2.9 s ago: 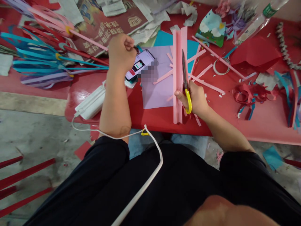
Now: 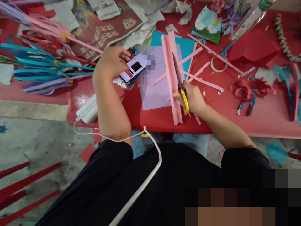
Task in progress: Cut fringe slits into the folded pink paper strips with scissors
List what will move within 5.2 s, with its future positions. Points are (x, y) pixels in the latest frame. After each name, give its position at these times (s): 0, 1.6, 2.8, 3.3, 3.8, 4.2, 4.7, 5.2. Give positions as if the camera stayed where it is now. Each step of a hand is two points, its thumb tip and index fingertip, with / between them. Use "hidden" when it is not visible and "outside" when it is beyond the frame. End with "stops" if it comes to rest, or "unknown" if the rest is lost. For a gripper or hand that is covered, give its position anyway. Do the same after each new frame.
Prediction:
folded pink paper: (173, 77) (174, 85) (166, 83) (169, 81) (173, 85) (173, 85) (173, 87) (175, 88)
left hand: (132, 68)/(131, 58) (176, 69)/(174, 69) (173, 67)/(168, 72) (171, 68)/(169, 68) (174, 72)/(171, 71) (175, 75)/(172, 72) (175, 75)/(174, 72) (177, 77)/(173, 74)

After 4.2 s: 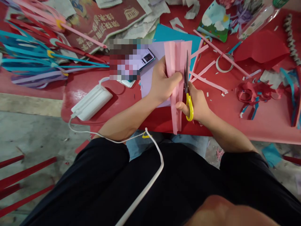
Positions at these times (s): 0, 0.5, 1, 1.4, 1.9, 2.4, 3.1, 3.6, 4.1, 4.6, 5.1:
folded pink paper: (177, 85) (176, 87) (178, 88) (179, 90) (179, 89) (178, 88) (174, 85) (175, 88) (185, 107) (171, 97) (173, 97)
scissors with yellow and red handles: (187, 89) (187, 89) (188, 87) (189, 87) (189, 86) (188, 85) (190, 81) (212, 71) (231, 68) (290, 58) (243, 58)
thin pink paper strip: hidden hidden hidden hidden hidden hidden (190, 81) (210, 63) (236, 62) (205, 103) (205, 103)
left hand: (180, 74)/(177, 70) (179, 74)/(179, 70) (182, 76)/(178, 73) (183, 77)/(180, 75) (182, 77)/(177, 75) (184, 75)/(175, 75) (179, 74)/(176, 70) (186, 74)/(181, 73) (198, 106)/(197, 98) (181, 92)/(183, 85) unknown
right hand: (173, 110)/(178, 90) (173, 109)/(180, 78) (174, 106)/(182, 79) (176, 106)/(183, 82) (178, 101)/(183, 88) (178, 98)/(184, 90) (180, 92)/(183, 88) (201, 92)/(191, 63) (208, 60)/(208, 51) (214, 61)/(210, 48) (234, 56)/(225, 46)

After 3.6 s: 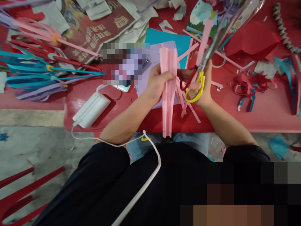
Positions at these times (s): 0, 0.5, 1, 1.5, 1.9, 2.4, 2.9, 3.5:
folded pink paper: (169, 88) (181, 105) (166, 97) (168, 97) (169, 96) (179, 82) (167, 69) (183, 54)
scissors with yellow and red handles: (201, 68) (222, 63) (275, 46) (230, 52) (205, 63) (228, 49) (209, 58) (206, 60)
thin pink paper strip: (198, 60) (225, 56) (199, 99) stops
left hand: (178, 73)/(173, 73) (193, 103)/(191, 95) (176, 91)/(176, 84) unknown
right hand: (192, 89)/(182, 62) (197, 57)/(198, 48) (201, 58)/(198, 45) (220, 50)/(213, 42) (180, 73)/(191, 65) (202, 53)/(213, 50) (199, 59)/(194, 61) (183, 70)/(193, 63)

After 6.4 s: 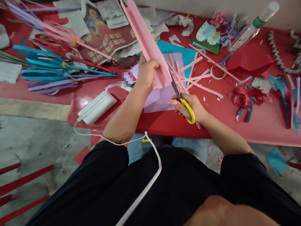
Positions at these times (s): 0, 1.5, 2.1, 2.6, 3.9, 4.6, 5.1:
folded pink paper: (149, 44) (154, 42) (155, 42) (162, 43) (166, 46) (171, 49) (177, 53)
left hand: (159, 64)/(151, 58) (164, 68)/(159, 59) (166, 68)/(161, 58) (169, 72)/(169, 62) (176, 70)/(172, 65) (176, 74)/(175, 62) (180, 80)/(179, 69)
right hand: (171, 103)/(172, 102) (175, 99)/(175, 104) (176, 109)/(175, 104) (177, 106)/(176, 103) (178, 106)/(176, 103) (180, 108)/(174, 99) (181, 103)/(174, 103)

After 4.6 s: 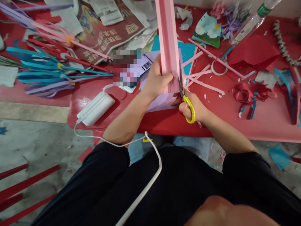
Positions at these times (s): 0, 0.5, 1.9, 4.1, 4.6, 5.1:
folded pink paper: (168, 44) (176, 48) (172, 46) (177, 40) (173, 41) (173, 44)
scissors with yellow and red handles: (182, 94) (184, 92) (185, 90) (190, 87) (188, 88) (187, 88)
left hand: (175, 71)/(173, 59) (179, 78)/(178, 66) (180, 82)/(179, 76) unknown
right hand: (179, 107)/(173, 97) (180, 102)/(174, 101) (181, 95)/(177, 99) (181, 86)/(186, 96) (177, 87)/(185, 97) (177, 89)/(183, 98)

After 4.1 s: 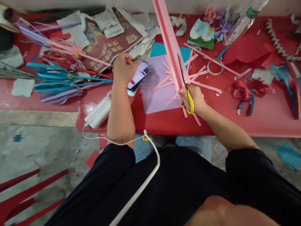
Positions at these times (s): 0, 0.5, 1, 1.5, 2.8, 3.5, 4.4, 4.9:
folded pink paper: (170, 45) (167, 47) (166, 49) (167, 48) (163, 47) (162, 47) (160, 47) (159, 46)
right hand: (176, 87)/(183, 96) (173, 88)/(182, 97) (173, 89)/(181, 98) (174, 89)/(181, 98) (173, 91)/(181, 98) (172, 90)/(181, 97) (170, 92)/(179, 98) (170, 93)/(179, 98)

